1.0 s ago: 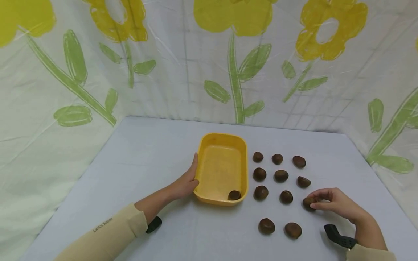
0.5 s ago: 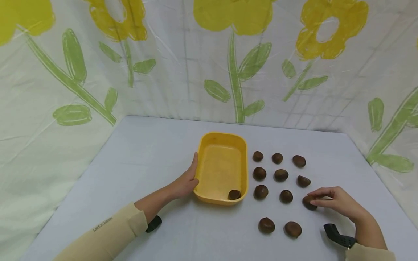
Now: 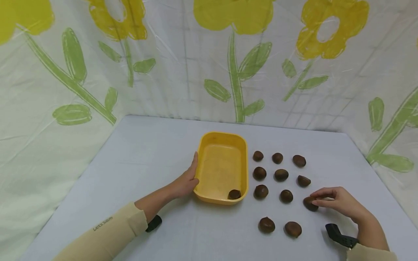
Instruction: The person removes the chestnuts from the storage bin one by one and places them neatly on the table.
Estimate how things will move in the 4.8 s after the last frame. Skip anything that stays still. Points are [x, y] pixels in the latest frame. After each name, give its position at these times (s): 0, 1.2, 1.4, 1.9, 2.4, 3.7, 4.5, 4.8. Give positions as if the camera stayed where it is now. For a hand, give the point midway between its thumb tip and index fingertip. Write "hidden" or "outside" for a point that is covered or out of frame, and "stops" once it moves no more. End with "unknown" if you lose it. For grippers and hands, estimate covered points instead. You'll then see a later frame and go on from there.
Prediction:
right hand: [309, 199] [313, 188] [310, 183] [289, 171] [271, 168] [232, 162] [214, 166] [213, 170]

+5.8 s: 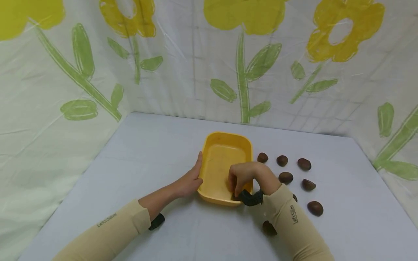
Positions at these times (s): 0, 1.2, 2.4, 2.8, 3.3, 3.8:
brown chestnut: [236, 196] [231, 185] [266, 177] [296, 185] [318, 207] [326, 228]
right hand: [232, 195] [226, 187] [262, 178] [291, 186] [315, 205] [321, 226]

